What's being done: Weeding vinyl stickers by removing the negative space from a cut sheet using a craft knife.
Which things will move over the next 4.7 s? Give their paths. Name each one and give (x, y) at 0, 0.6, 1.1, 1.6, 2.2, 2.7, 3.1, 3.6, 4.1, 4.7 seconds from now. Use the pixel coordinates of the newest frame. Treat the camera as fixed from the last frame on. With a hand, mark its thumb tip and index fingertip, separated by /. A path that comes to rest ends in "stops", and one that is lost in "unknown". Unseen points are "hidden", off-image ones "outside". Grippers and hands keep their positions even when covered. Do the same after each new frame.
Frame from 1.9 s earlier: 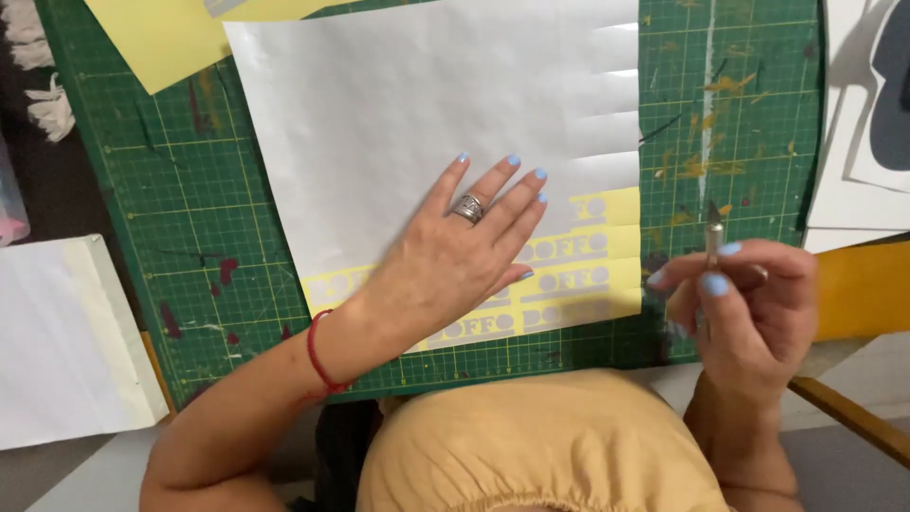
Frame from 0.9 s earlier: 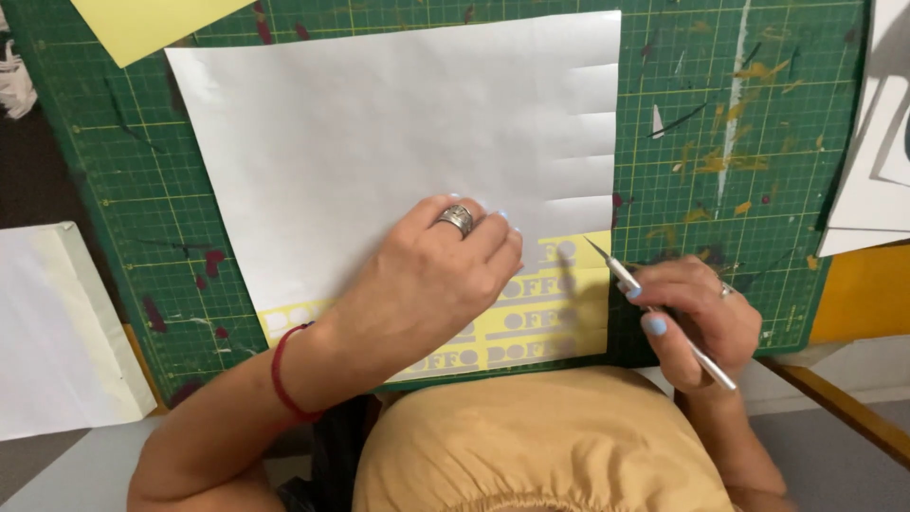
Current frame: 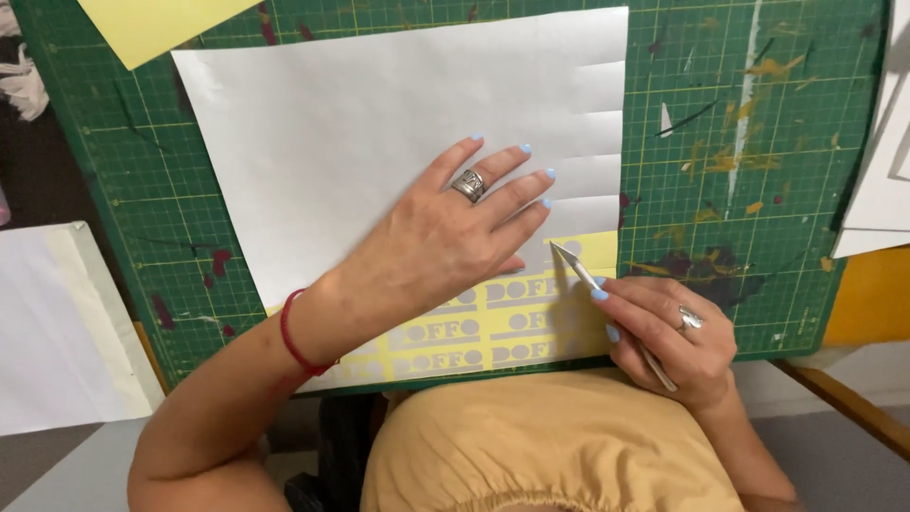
silver craft knife: (613, 314) (605, 306) (606, 300) (610, 302) (619, 315) (619, 310) (619, 308) (623, 310) (625, 312) (647, 302)
crumpled vinyl scrap: hidden hidden hidden hidden hidden hidden (553, 223) (568, 228) (590, 216) (592, 215)
left hand: (516, 260)/(533, 207) (515, 259)/(547, 196) (515, 256)/(529, 213) (532, 200)/(540, 214) (534, 201)/(534, 229) (553, 210)/(543, 219) (551, 218)/(552, 215) (573, 202)/(553, 208) (578, 196)/(561, 193) (579, 189)/(561, 190)
right hand: (624, 319)/(601, 296) (614, 318)/(596, 291) (618, 315)/(598, 289) (625, 307)/(599, 287) (629, 324)/(603, 298) (632, 318)/(605, 292) (633, 318)/(608, 290) (637, 316)/(609, 291) (642, 311)/(609, 290) (654, 319)/(631, 282)

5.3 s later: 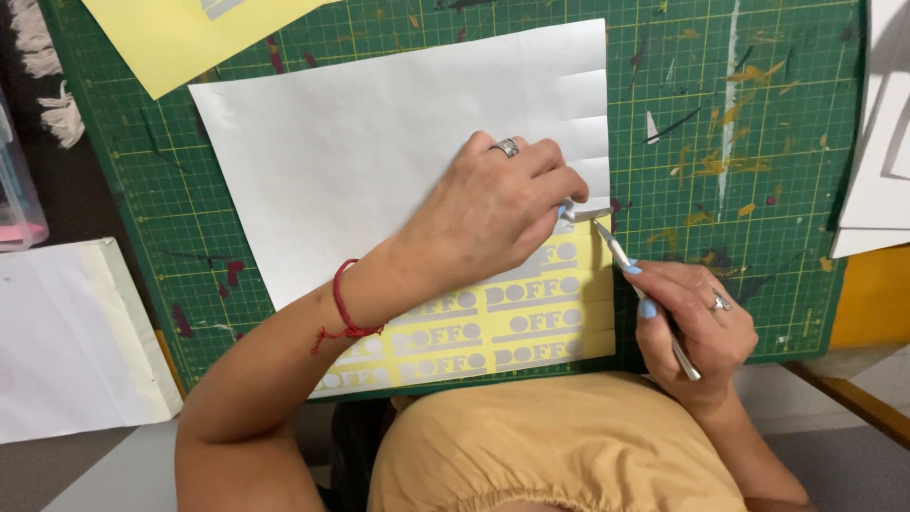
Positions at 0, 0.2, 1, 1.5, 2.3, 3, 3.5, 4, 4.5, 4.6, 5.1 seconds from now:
silver craft knife: (646, 299) (643, 295) (639, 291) (638, 292) (617, 291) (611, 295) (606, 291) (607, 295) (608, 297) (608, 297) (602, 288)
crumpled vinyl scrap: (583, 215) (580, 214) (582, 198) (573, 193) (552, 190) (545, 194) (540, 203) stops
left hand: (555, 200)/(577, 195) (551, 214)/(593, 202) (541, 230)/(579, 209) (536, 230)/(567, 208) (520, 215)/(543, 203) (508, 224)/(536, 208) (505, 230)/(528, 221) stops
right hand: (656, 299)/(632, 275) (647, 297)/(629, 273) (645, 293)/(626, 270) (647, 294)/(625, 272) (620, 297)/(606, 274) (607, 305)/(599, 276) (610, 300)/(594, 272) (610, 306)/(596, 277) (611, 303)/(596, 280) (611, 308)/(596, 280) (600, 301)/(592, 272)

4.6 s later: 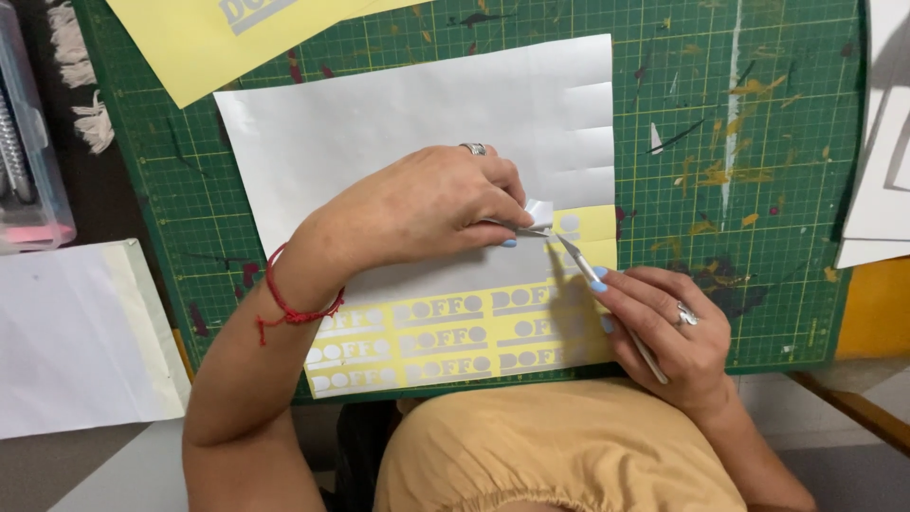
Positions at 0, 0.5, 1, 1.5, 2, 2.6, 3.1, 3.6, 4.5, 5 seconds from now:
silver craft knife: (610, 304) (604, 295) (605, 294) (603, 295) (608, 294) (605, 294) (605, 295) (725, 279) (432, 251) (714, 281)
crumpled vinyl scrap: (539, 213) (541, 215) (542, 213) (544, 209) (558, 202) (557, 193) (552, 175) (570, 181) (507, 247) (480, 276)
left hand: (511, 235)/(529, 229) (511, 239)/(531, 232) (510, 233)/(532, 226) (507, 232)/(538, 219) (514, 226)/(554, 204) (508, 226)/(553, 195) (508, 205)/(555, 168) (516, 225)/(569, 161) (552, 195)/(568, 181) (563, 256)/(569, 159)
right hand: (614, 315)/(599, 287) (603, 308)/(594, 280) (603, 302)/(592, 276) (602, 304)/(590, 278) (610, 302)/(598, 275) (610, 302)/(594, 276) (608, 302)/(593, 276) (701, 310)/(665, 277) (473, 277)/(489, 254) (707, 339)/(684, 263)

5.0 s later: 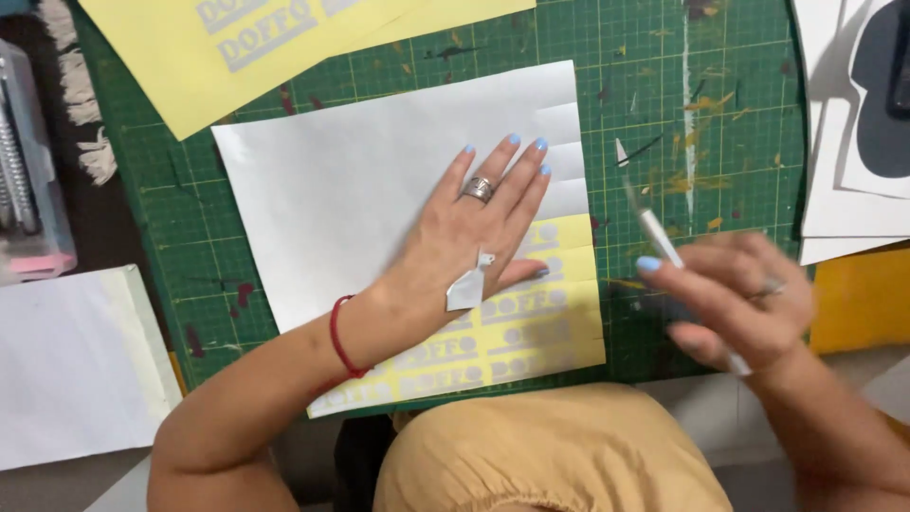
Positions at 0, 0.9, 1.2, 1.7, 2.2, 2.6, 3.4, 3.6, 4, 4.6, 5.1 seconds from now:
silver craft knife: (682, 277) (605, 292) (607, 292) (605, 293) (617, 297) (630, 296) (619, 288) (627, 287) (639, 287) (627, 282) (629, 286)
left hand: (545, 264)/(545, 173) (545, 275)/(547, 215) (545, 272)/(546, 214) (546, 275)/(548, 216) (546, 275)/(547, 217) (543, 274)/(548, 218) (553, 272)/(591, 212) (551, 269)/(575, 210) (548, 263)/(564, 226) (549, 263)/(574, 220) (560, 272)/(561, 214)
right hand: (680, 332)/(656, 262) (607, 312)/(593, 287) (608, 311)/(595, 286) (607, 311)/(594, 287) (617, 304)/(603, 282) (631, 299)/(613, 280) (614, 292)/(597, 275) (624, 287)/(606, 270) (634, 289)/(619, 270) (624, 287)/(607, 270) (623, 286)/(608, 269)

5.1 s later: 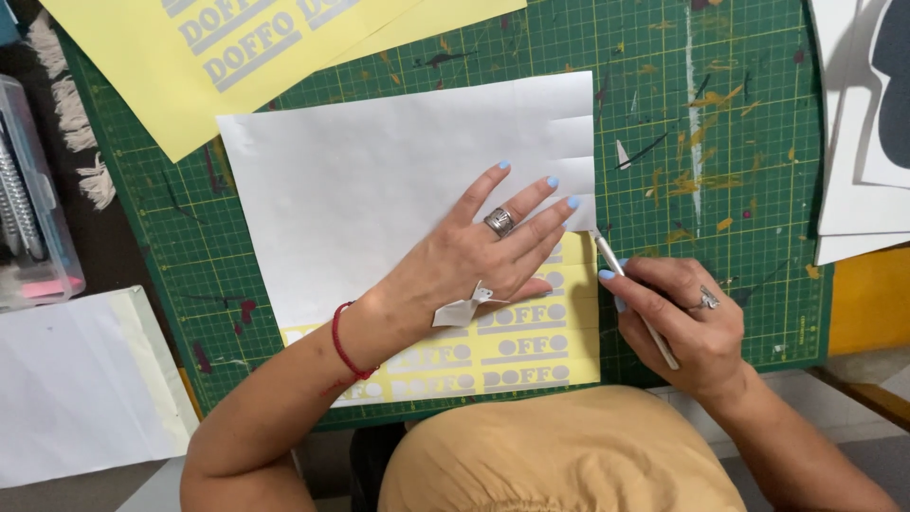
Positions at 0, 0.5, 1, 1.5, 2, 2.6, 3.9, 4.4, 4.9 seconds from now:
silver craft knife: (633, 294) (621, 290) (625, 291) (613, 288) (614, 290) (607, 296) (595, 301) stops
crumpled vinyl scrap: (458, 310) (473, 293) (441, 301) (435, 296) (438, 290) (406, 298) stops
vinyl strip with letter cutouts: (580, 216) (574, 210) (554, 212) (556, 211) (548, 210) (529, 213) stops
left hand: (561, 279)/(561, 220) (542, 230)/(579, 209) (542, 221)/(547, 210) (511, 224)/(542, 194) (526, 221)/(542, 208) (486, 218)/(517, 211) (494, 216)/(516, 213) (488, 219)/(519, 210) (485, 219)/(519, 208)
right hand: (627, 294)/(611, 277) (620, 300)/(600, 280) (625, 295)/(604, 277) (619, 298)/(594, 280) (617, 300)/(594, 277) (598, 304)/(589, 278) (594, 310)/(576, 285) stops

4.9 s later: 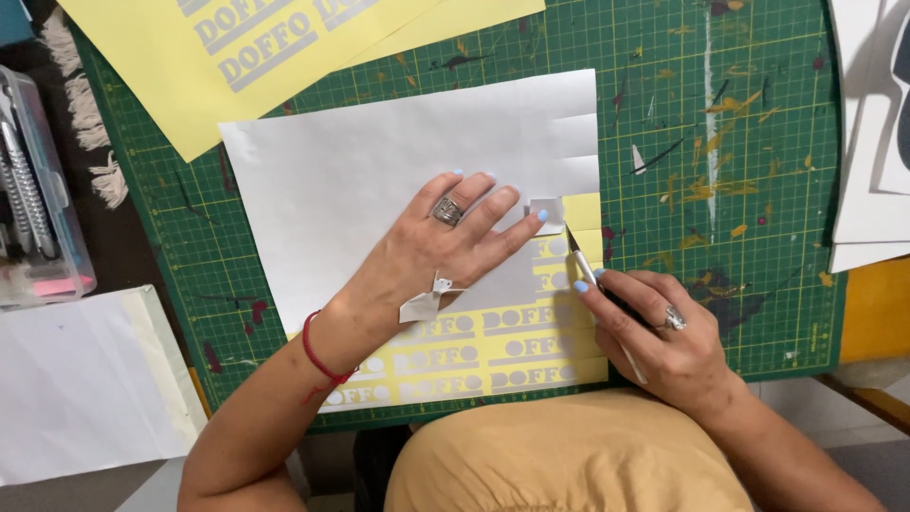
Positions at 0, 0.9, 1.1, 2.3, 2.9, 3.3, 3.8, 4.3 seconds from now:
silver craft knife: (604, 302) (604, 302) (603, 301) (586, 289) stops
crumpled vinyl scrap: (421, 304) (396, 297) (393, 297) stops
vinyl strip with letter cutouts: (546, 216) (523, 221) (522, 221) (515, 222) stops
left hand: (500, 223)/(535, 212) (496, 224)/(505, 219) (494, 222)/(500, 217) (488, 222)/(488, 223) stops
right hand: (607, 307)/(584, 288) (605, 309)/(583, 286) (604, 310)/(584, 287) (585, 301)/(565, 270) (585, 297)/(562, 271) (587, 295)/(564, 270) (582, 309)/(565, 281) (577, 304)/(563, 277)

